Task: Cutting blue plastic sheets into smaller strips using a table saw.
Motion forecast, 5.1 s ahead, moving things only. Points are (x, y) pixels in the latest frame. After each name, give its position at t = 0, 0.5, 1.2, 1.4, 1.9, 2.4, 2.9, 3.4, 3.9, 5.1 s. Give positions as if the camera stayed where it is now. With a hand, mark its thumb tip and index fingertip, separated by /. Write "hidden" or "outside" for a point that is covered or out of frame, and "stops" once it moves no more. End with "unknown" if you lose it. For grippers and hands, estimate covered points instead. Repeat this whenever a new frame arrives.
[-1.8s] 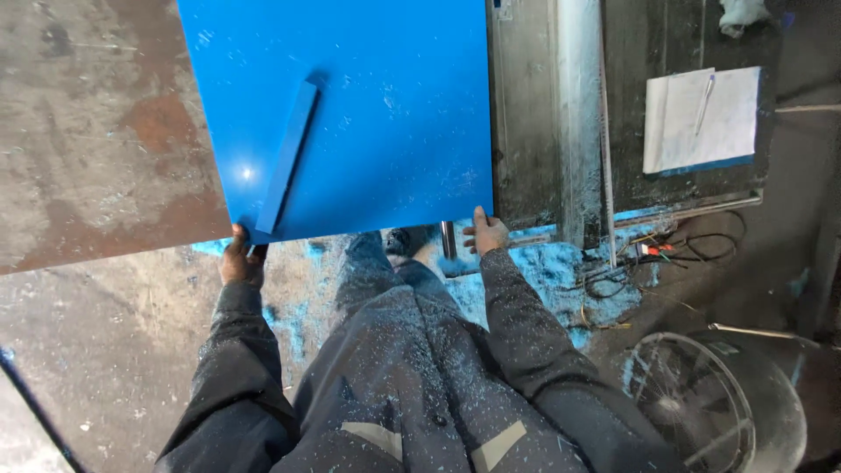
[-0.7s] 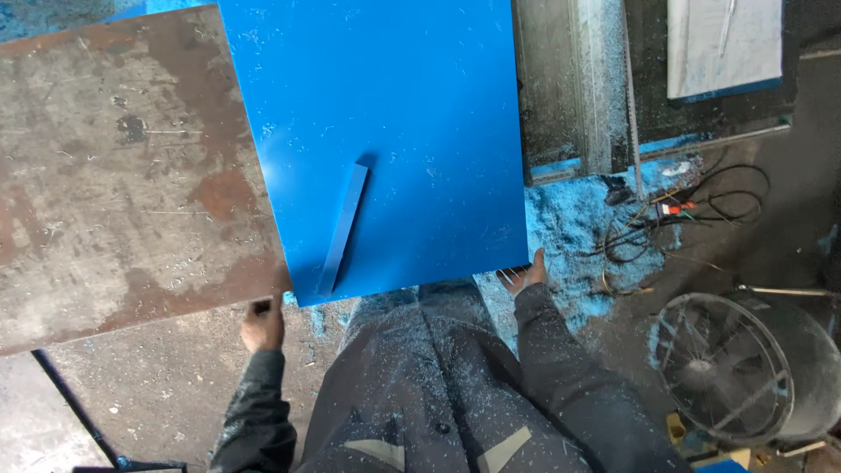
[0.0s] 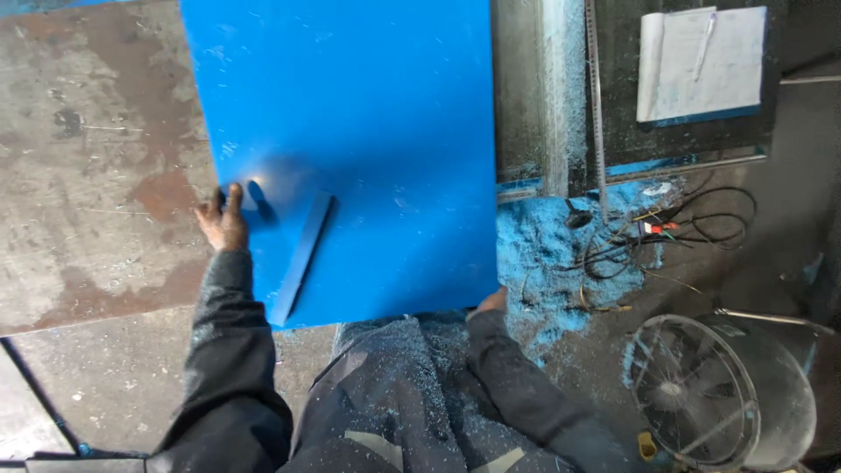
large blue plastic sheet: (355, 158) (389, 168) (376, 168) (373, 171) (377, 183) (382, 175) (384, 162) (402, 166) (404, 182) (407, 187)
blue plastic push stick: (301, 259) (301, 259) (301, 259) (301, 259) (301, 259) (301, 259) (332, 250) (424, 241) (466, 234) (530, 302)
left hand: (239, 186)/(218, 186) (287, 211)/(265, 208) (274, 203)/(252, 205) (269, 200)/(248, 202) (275, 206)/(249, 199) (282, 207)/(255, 195) (281, 191)/(260, 181) (307, 208)/(276, 185) (375, 325)/(348, 274) (359, 341)/(368, 286)
right hand: (507, 283)/(491, 284) (546, 287)/(531, 280) (536, 275)/(520, 270) (535, 276)/(521, 271) (533, 272)/(524, 271) (395, 272)/(411, 278) (329, 238)/(369, 206) (422, 220)/(439, 209) (455, 233)/(478, 210) (526, 302)/(537, 272)

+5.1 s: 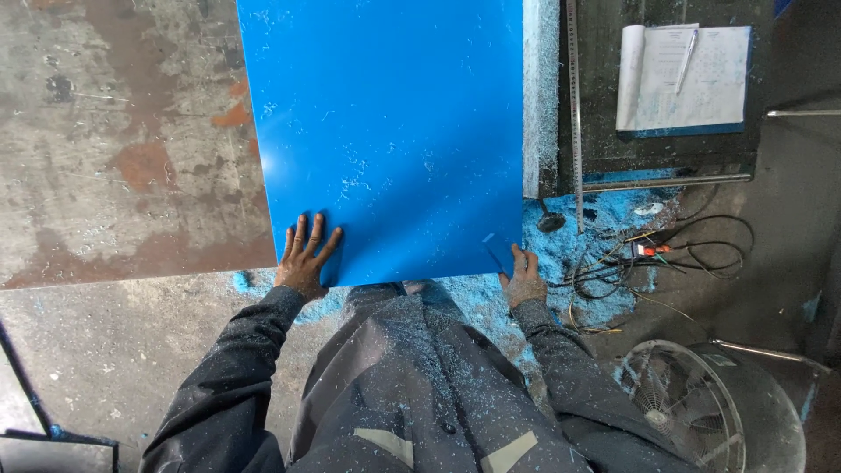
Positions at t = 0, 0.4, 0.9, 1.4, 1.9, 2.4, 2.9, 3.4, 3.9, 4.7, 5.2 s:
large blue plastic sheet: (392, 138) (392, 135) (391, 129) (391, 124) (389, 120) (389, 118) (384, 140) (378, 146) (373, 142) (370, 135) (369, 132)
blue plastic push stick: (501, 259) (513, 256) (517, 259) (493, 260) (491, 242) (491, 237) (482, 287) (501, 260) (499, 252) (503, 243) (501, 237)
rusty metal sliding saw table: (129, 142) (129, 142) (129, 142) (129, 142) (129, 142) (129, 142) (129, 142) (129, 142) (129, 142) (152, 142) (155, 139)
left hand: (327, 289)/(340, 230) (327, 276)/(341, 219) (326, 267)/(338, 210) (325, 261)/(339, 201) (319, 248)/(335, 187) (318, 238)/(334, 173) (313, 230)/(326, 162) (307, 229)/(321, 155) (305, 227)/(318, 154) (307, 223)/(316, 144) (306, 220)/(316, 141)
right hand: (501, 273)/(516, 242) (500, 264)/(521, 243) (499, 261)/(529, 253) (482, 258)/(510, 246) (482, 244)/(508, 232) (483, 231)/(509, 222) (460, 314)/(454, 313) (502, 289)/(490, 305) (499, 282)/(488, 302) (504, 272)/(493, 295) (503, 273)/(495, 291)

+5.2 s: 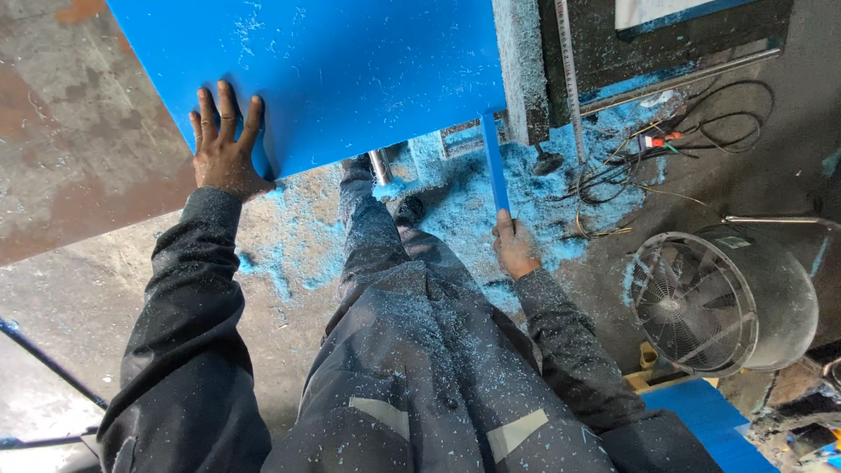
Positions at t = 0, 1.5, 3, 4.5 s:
large blue plastic sheet: (323, 72) (317, 36) (314, 16) outside
blue plastic push stick: (497, 177) (494, 142) (502, 119) (490, 37)
rusty metal sliding saw table: (79, 118) (41, 91) (16, 62) outside
left hand: (278, 191)/(261, 97) (265, 160)/(250, 61) (251, 129)/(229, 20) (209, 55)/outside
right hand: (503, 215)/(495, 232) (498, 180)/(495, 207) (506, 163)/(506, 168) (490, 88)/(491, 118)

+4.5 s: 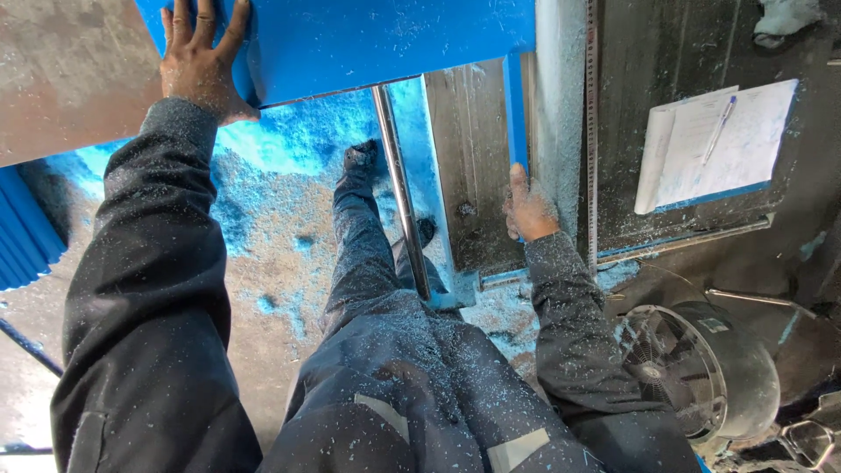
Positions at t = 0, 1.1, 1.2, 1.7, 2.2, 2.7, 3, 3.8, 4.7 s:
large blue plastic sheet: (348, 42) outside outside outside outside outside (234, 23) (283, 103) (344, 216)
blue plastic push stick: (516, 125) (530, 41) (533, 20) (408, 103) outside (372, 74) (388, 117) (430, 226) (466, 295)
rusty metal sliding saw table: (72, 76) outside outside outside outside outside outside (23, 99) (76, 240)
left hand: (254, 117)/(239, 9) (242, 51)/outside (248, 52)/outside (141, 62)/outside outside (167, 111)/(92, 74) (84, 90)/(117, 102) (140, 157)/(170, 158) (247, 307)/(235, 321)
right hand: (515, 170)/(511, 193) (532, 81)/(526, 122) (541, 56)/(531, 103) (422, 148)/(416, 170) (344, 57)/(389, 40) (377, 134)/(410, 108) (395, 173)/(418, 142) (427, 270)/(435, 264) (457, 330)/(475, 306)

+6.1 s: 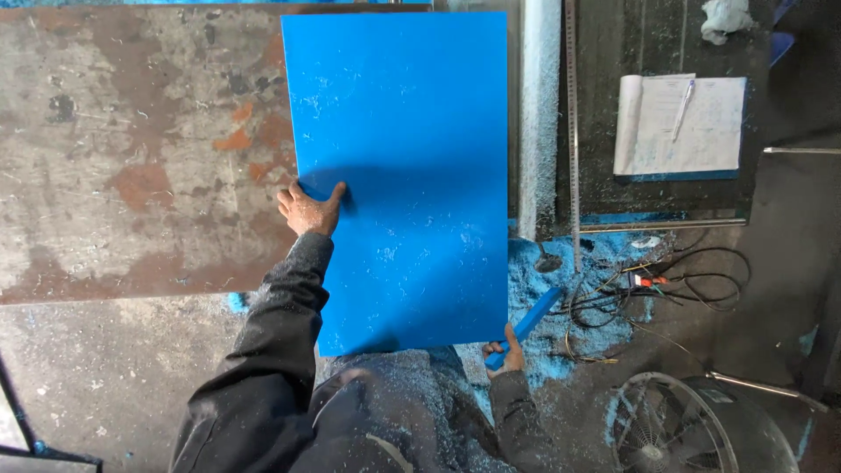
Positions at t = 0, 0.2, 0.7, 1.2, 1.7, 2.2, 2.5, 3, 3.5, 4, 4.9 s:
large blue plastic sheet: (405, 181) (406, 179) (402, 175) (404, 179) (425, 191) (438, 218) (438, 218) (430, 216) (427, 188) (426, 178) (421, 173)
blue plastic push stick: (523, 328) (527, 329) (516, 324) (518, 319) (576, 318) (511, 280) (460, 265) (437, 231) stops
rusty metal sliding saw table: (145, 155) (145, 155) (145, 155) (145, 155) (145, 155) (145, 155) (145, 155) (145, 155) (145, 155) (145, 155) (171, 186)
left hand: (343, 189)/(292, 183) (349, 189)/(292, 182) (344, 179)/(287, 173) (346, 173)/(287, 163) (432, 190)/(432, 171) (462, 236)/(450, 235) (443, 257)/(435, 252) (357, 267)/(330, 239) (359, 229)/(325, 215) (357, 218)/(321, 202) (354, 203)/(315, 179)
right hand: (510, 328)/(500, 324) (516, 327)/(507, 320) (508, 324)/(500, 320) (507, 317)/(501, 315) (541, 323)/(544, 325) (504, 320)/(516, 313) (457, 292)/(477, 269) (481, 344)/(501, 310) (492, 340)/(497, 297) (490, 329)/(499, 282) (489, 313)/(495, 268)

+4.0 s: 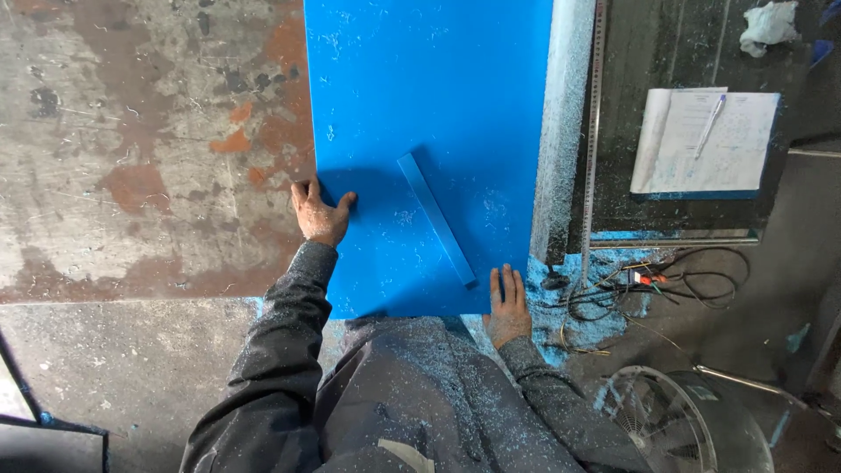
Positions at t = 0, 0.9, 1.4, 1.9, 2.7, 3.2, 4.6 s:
large blue plastic sheet: (427, 158) (422, 152) (422, 122) (423, 114) (429, 132) (416, 173) (405, 159)
blue plastic push stick: (436, 219) (436, 219) (436, 219) (436, 219) (431, 163) (469, 245) (506, 295)
rusty metal sliding saw table: (155, 151) (151, 152) (139, 140) (137, 145) (140, 137) (140, 155) (137, 146)
left hand: (353, 196)/(315, 178) (350, 180)/(309, 153) (348, 168)/(308, 145) (347, 166)/(305, 143) (351, 186)/(314, 149) (337, 278)/(334, 225) (319, 258)/(327, 196)
right hand: (484, 316)/(496, 269) (483, 299)/(492, 254) (482, 289)/(494, 242) (479, 291)/(493, 242) (436, 227)/(460, 191) (480, 291)/(487, 290) (503, 335)/(516, 336)

